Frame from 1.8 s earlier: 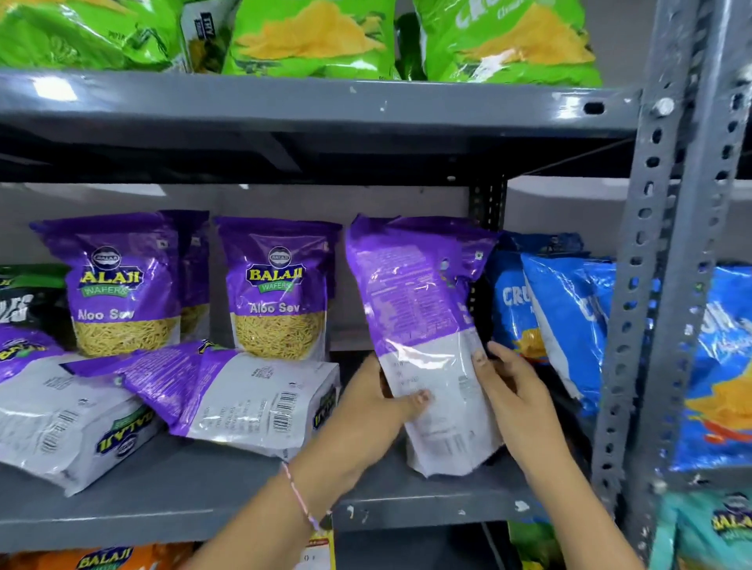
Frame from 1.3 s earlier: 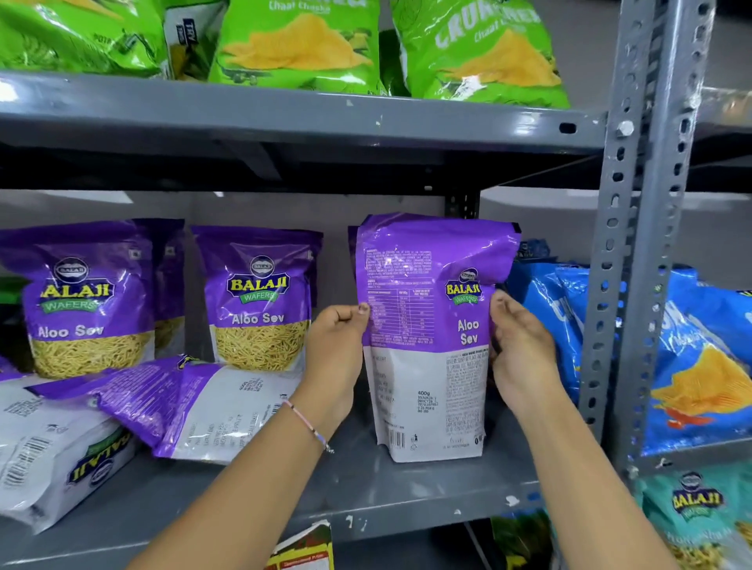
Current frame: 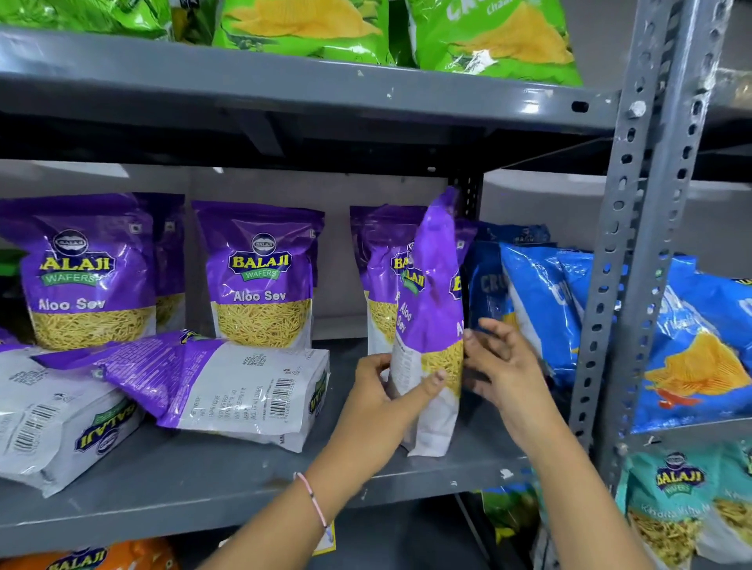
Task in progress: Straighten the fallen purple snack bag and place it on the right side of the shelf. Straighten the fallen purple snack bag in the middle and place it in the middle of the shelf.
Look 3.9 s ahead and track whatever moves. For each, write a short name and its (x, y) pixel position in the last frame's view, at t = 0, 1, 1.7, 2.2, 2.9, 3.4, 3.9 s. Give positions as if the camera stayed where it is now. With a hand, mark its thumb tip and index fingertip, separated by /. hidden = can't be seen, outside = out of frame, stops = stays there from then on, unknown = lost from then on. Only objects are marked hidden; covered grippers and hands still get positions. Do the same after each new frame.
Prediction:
purple Aloo Sev snack bag: (430, 327) (439, 314) (453, 315) (445, 320) stops
purple Aloo Sev snack bag: (206, 384) (206, 384) (206, 384) (208, 387) (222, 322) (221, 323) (217, 327)
left hand: (435, 373)/(406, 358) (428, 346)/(418, 361) (415, 402)/(390, 383) (162, 396)/(167, 391) (146, 269)/(182, 275) (138, 300)/(150, 315) (203, 360)/(196, 359)
right hand: (465, 337)/(476, 324) (447, 421)/(468, 369) (442, 408)/(503, 348) (272, 360)/(276, 364) (240, 407)/(268, 358) (290, 307)/(289, 307) (288, 326)/(265, 347)

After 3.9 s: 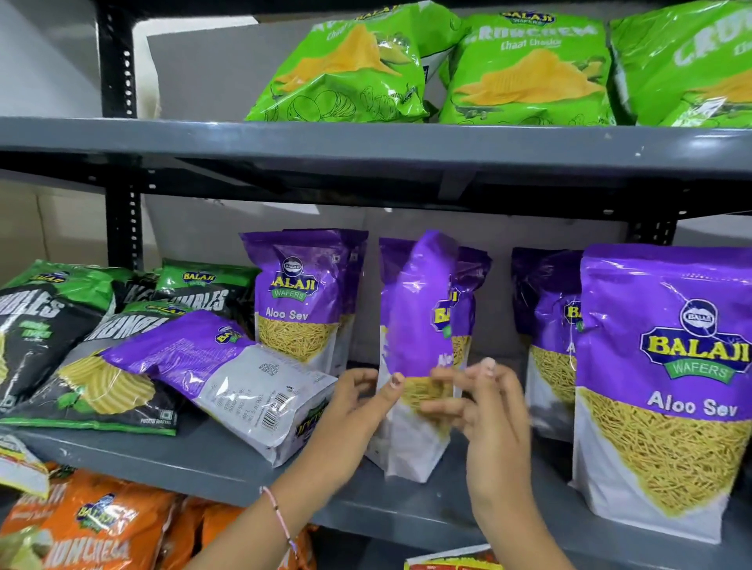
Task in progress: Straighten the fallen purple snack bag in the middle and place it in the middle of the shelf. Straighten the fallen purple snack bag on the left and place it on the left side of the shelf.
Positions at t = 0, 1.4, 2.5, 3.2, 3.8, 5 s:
purple Aloo Sev snack bag: (421, 355) (423, 353) (455, 359) (447, 356) stops
purple Aloo Sev snack bag: (229, 376) (229, 376) (229, 376) (233, 379) (283, 338) (293, 329)
left hand: (401, 382)/(390, 379) (406, 450)/(395, 381) (443, 459)/(420, 387) (228, 402)/(234, 401) (247, 379)/(257, 350) (214, 280)/(218, 284)
right hand: (486, 365)/(463, 382) (501, 280)/(493, 304) (498, 393)/(487, 384) (297, 387)/(296, 369) (235, 441)/(301, 374) (319, 360)/(308, 367)

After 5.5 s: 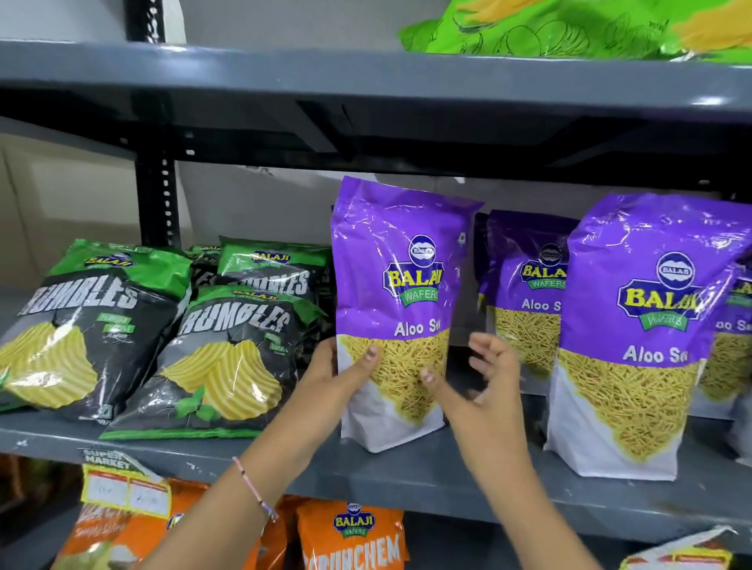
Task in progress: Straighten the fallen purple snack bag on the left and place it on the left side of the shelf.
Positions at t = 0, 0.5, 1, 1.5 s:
purple Aloo Sev snack bag: (397, 313) (410, 305) (416, 322) (413, 320)
left hand: (376, 341)/(370, 337) (394, 374)/(394, 355) (399, 414)/(378, 377) (393, 421)/(373, 380)
right hand: (419, 381)/(457, 339) (412, 411)/(427, 360) (422, 458)/(440, 389) (432, 456)/(453, 397)

